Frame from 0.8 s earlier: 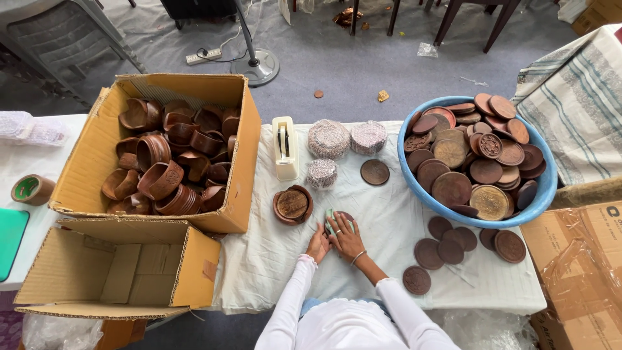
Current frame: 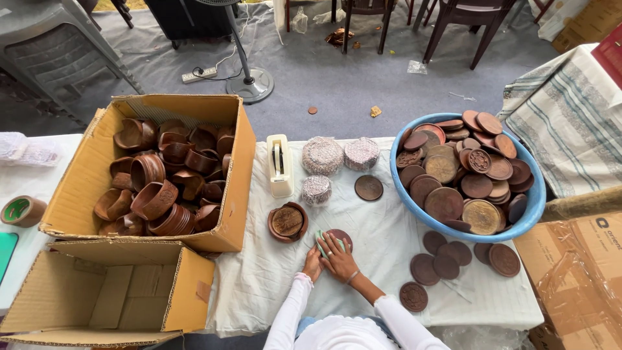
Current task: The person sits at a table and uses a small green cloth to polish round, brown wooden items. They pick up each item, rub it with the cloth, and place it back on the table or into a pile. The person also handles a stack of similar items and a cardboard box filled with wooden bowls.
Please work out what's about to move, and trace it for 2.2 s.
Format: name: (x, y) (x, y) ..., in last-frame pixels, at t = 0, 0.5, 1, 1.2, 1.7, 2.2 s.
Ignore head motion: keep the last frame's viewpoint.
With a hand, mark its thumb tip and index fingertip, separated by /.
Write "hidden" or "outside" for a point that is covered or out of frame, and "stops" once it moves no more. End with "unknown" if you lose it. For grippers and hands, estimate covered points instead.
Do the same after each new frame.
small green cloth: (328, 244) (331, 236) (333, 239) (328, 237) (339, 235) (339, 237)
right hand: (323, 256)/(321, 236) (328, 249)/(333, 227) (324, 255)/(332, 229) (322, 255)/(328, 230) (329, 245)/(339, 224) (332, 251)/(336, 229)

